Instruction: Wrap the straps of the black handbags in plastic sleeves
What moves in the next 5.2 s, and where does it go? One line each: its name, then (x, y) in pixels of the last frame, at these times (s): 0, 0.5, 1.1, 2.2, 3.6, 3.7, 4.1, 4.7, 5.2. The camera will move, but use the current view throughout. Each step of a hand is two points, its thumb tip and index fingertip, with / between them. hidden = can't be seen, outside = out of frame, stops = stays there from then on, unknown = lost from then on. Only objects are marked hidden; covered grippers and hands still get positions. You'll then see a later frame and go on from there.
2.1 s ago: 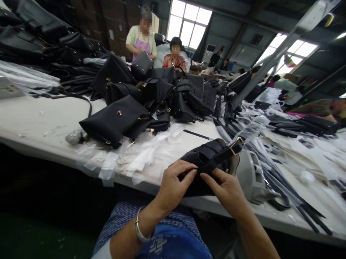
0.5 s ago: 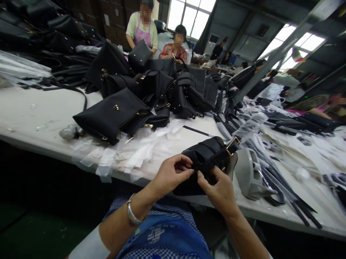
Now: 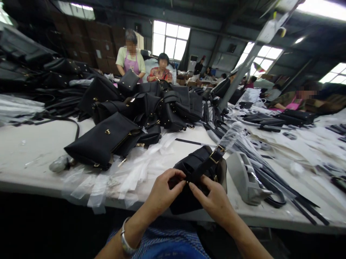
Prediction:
black handbag with gold buckle: (199, 178) (201, 187) (207, 185) (215, 189) (208, 187) stops
long clear plastic handle sleeve: (230, 137) (234, 139) (235, 135) (236, 136) (227, 136) (231, 137) (226, 140) (221, 137) (222, 137)
left hand: (185, 180)/(186, 176) (208, 167)/(210, 164) (255, 147)/(239, 160) (251, 165)/(243, 154) (227, 143)/(223, 146) (243, 150)/(235, 155) (223, 170)/(222, 169) (225, 157)/(221, 164) (216, 160)/(211, 149)
right hand: (191, 184)/(187, 176) (229, 156)/(214, 150) (225, 163)/(207, 163) (226, 165)/(209, 169) (206, 174)/(200, 171) (207, 174)/(200, 171) (210, 175)/(201, 172) (208, 173)/(201, 171) (219, 164)/(215, 162)

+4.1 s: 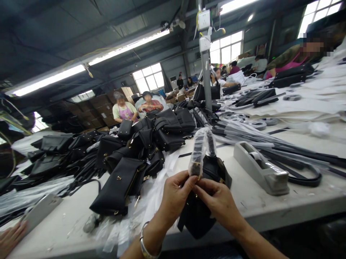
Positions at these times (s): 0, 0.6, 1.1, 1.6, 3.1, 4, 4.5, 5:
black handbag with gold buckle: (204, 196) (203, 195) (203, 195) (202, 194) (203, 192) (201, 178) stops
long clear plastic handle sleeve: (200, 146) (195, 145) (195, 145) (192, 145) (189, 148) (196, 140) stops
left hand: (197, 176)/(201, 175) (193, 165)/(198, 171) (189, 170)/(186, 161) (184, 175)/(180, 169) (189, 180)/(193, 181) (158, 197)/(160, 196) (172, 196)/(173, 190) (165, 179)/(164, 179)
right hand: (192, 184)/(188, 185) (191, 183)/(188, 184) (194, 172)/(193, 171) (197, 170)/(193, 167) (205, 148)/(203, 150) (201, 209)/(200, 198) (187, 209)/(190, 197) (184, 204)/(181, 199)

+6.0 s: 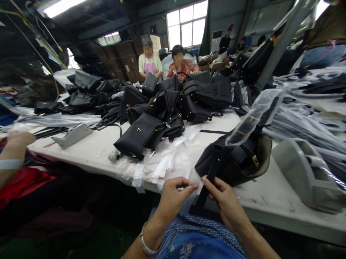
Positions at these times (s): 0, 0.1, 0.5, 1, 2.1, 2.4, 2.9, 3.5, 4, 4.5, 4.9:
long clear plastic handle sleeve: (254, 115) (253, 115) (256, 119) (256, 117) (245, 115) (242, 115) (241, 116) (238, 115) (242, 119) stops
short clear plastic sleeve: (190, 193) (187, 195) (184, 201) (186, 208) (207, 170) (210, 167) (209, 168) (203, 178) (207, 172) stops
left hand: (196, 185)/(195, 188) (194, 188)/(191, 190) (192, 200)/(190, 201) (196, 188)/(200, 191) (206, 168)/(206, 167) (206, 174)/(211, 168) (208, 178)/(212, 170) (200, 173)/(203, 178) (210, 179)/(207, 178) (212, 180)/(208, 179) (212, 180)/(208, 178)
right hand: (204, 179)/(200, 178) (206, 179)/(202, 179) (209, 176)/(205, 173) (205, 179)/(201, 177) (212, 165)/(209, 165) (211, 165)/(211, 171) (214, 163)/(208, 173) (210, 166)/(207, 174) (325, 172)/(322, 164) outside outside

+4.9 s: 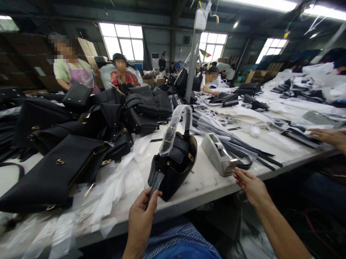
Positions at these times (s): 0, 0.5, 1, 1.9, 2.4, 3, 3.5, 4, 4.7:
black handbag with gold buckle: (174, 165) (173, 165) (172, 164) (172, 164) (166, 164) (166, 167) (181, 168) (168, 169) (169, 161)
long clear plastic handle sleeve: (172, 128) (177, 127) (172, 129) (174, 133) (166, 131) (170, 130) (179, 101) (168, 121) (176, 133)
short clear plastic sleeve: (156, 184) (156, 186) (154, 189) (159, 195) (154, 195) (156, 191) (190, 204) hidden hidden
piece of clear tape: (234, 171) (164, 192) (157, 186) (159, 190) (155, 190) (157, 186) hidden hidden hidden
left hand: (159, 192)/(159, 190) (159, 192)/(158, 184) (153, 194)/(158, 199) (159, 200)/(165, 209) (154, 200)/(161, 205) (155, 196)/(163, 203) (155, 194)/(165, 196) (166, 192)/(161, 181) (163, 196)/(171, 204)
right hand: (234, 170)/(236, 171) (167, 187)/(167, 191) (157, 186)/(156, 186) (155, 190)/(155, 193) (152, 189)/(148, 193) (172, 166)/(169, 170) (174, 75)/(168, 95) (185, 58)/(183, 88) (162, 191)/(162, 197)

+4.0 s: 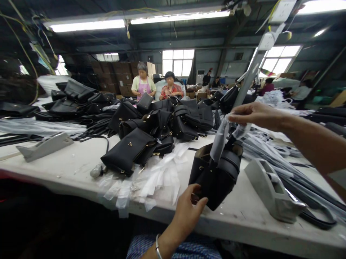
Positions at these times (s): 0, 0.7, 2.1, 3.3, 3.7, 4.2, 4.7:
black handbag with gold buckle: (215, 176) (212, 170) (216, 171) (211, 169) stops
long clear plastic handle sleeve: (223, 134) (226, 146) (224, 146) (228, 147) (226, 146) (228, 149) (227, 149)
short clear plastic sleeve: hidden hidden (192, 194) (179, 216) (179, 219) (201, 203) (203, 193)
left hand: (206, 198)/(201, 186) (203, 199)/(209, 212) (183, 203)/(187, 204) (185, 213)/(182, 215) (185, 211)/(184, 212) (203, 187)/(205, 191) (203, 185)/(204, 185)
right hand: (258, 85)/(246, 108) (203, 194)/(200, 200) (201, 192)/(195, 195) (204, 187)/(200, 185) (199, 189)/(196, 186) (211, 189)/(205, 195) (207, 185)/(204, 188)

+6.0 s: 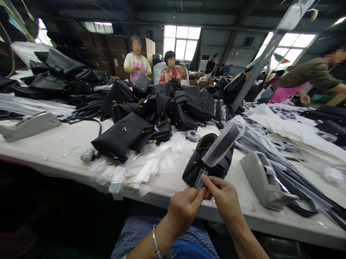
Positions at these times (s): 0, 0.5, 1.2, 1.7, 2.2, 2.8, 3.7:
piece of clear tape: hidden hidden (287, 190) (285, 208) (206, 186) (202, 182) (203, 183)
left hand: (200, 198)/(206, 188) (202, 186)/(203, 189) (200, 188)/(198, 188) (199, 188)/(197, 188) (199, 189)/(200, 183) (196, 186)/(198, 196) (201, 191)/(201, 200)
right hand: (202, 176)/(200, 183) (205, 177)/(202, 186) (299, 178)/(285, 184) (283, 206)/(285, 210) (209, 182)/(205, 189) (202, 184)/(198, 186) (197, 184)/(193, 182)

